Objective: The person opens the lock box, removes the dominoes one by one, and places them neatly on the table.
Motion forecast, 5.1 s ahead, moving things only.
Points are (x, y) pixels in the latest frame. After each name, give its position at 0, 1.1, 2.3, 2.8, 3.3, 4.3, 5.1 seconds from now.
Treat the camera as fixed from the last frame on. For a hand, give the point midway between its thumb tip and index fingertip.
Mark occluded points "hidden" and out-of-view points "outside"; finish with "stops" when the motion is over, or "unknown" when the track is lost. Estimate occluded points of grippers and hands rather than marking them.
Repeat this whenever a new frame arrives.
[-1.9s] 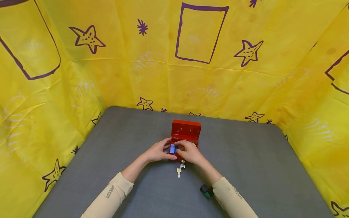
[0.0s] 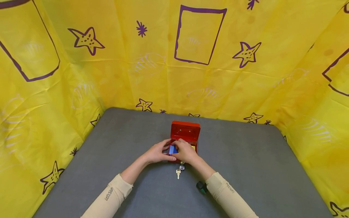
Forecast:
light blue domino: (171, 150) (176, 149) (187, 149) (192, 149) (196, 150) (200, 154) (201, 158)
right hand: (169, 151) (172, 151) (184, 152) (189, 152) (194, 153) (199, 157) (199, 160)

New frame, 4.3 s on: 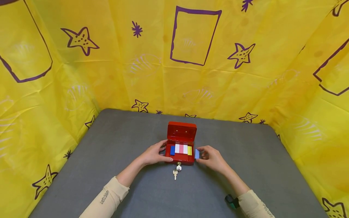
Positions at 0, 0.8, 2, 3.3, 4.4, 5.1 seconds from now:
light blue domino: (197, 154) (197, 158) (196, 159) (196, 158) (197, 161) (197, 161)
right hand: (195, 157) (195, 160) (194, 160) (195, 160) (194, 152) (185, 149)

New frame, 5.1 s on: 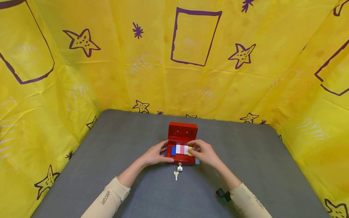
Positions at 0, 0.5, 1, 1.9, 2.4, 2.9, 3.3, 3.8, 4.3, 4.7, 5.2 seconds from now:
right hand: (186, 150) (182, 149) (179, 149) (175, 151) (174, 153) (173, 154) (172, 154) (171, 154) (169, 155) stops

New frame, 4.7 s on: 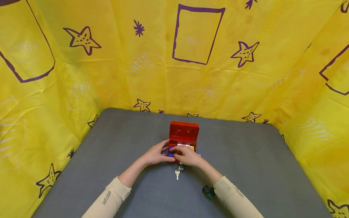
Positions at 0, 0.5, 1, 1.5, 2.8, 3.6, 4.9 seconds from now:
dark blue domino: (171, 153) (170, 153) (170, 153) (170, 153) (170, 153) (174, 151) (189, 152)
right hand: (170, 155) (169, 155) (169, 155) (169, 154) (167, 153) (172, 152) (187, 153)

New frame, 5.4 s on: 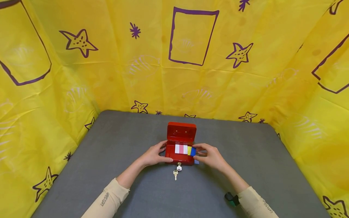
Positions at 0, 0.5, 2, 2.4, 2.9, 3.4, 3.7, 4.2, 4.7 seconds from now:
dark blue domino: (193, 152) (200, 153) (202, 159) stops
right hand: (192, 153) (199, 155) (201, 160) (200, 160) (200, 160) (199, 161) (200, 160) (199, 157) (198, 153)

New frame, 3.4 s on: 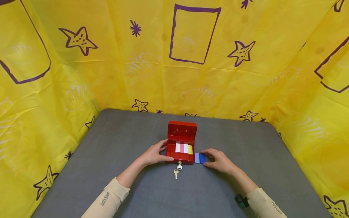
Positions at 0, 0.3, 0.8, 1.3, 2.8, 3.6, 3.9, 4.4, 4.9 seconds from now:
right hand: (200, 160) (200, 159) (200, 156) (199, 152) (179, 148) (175, 149) (175, 149) (174, 150) (173, 151)

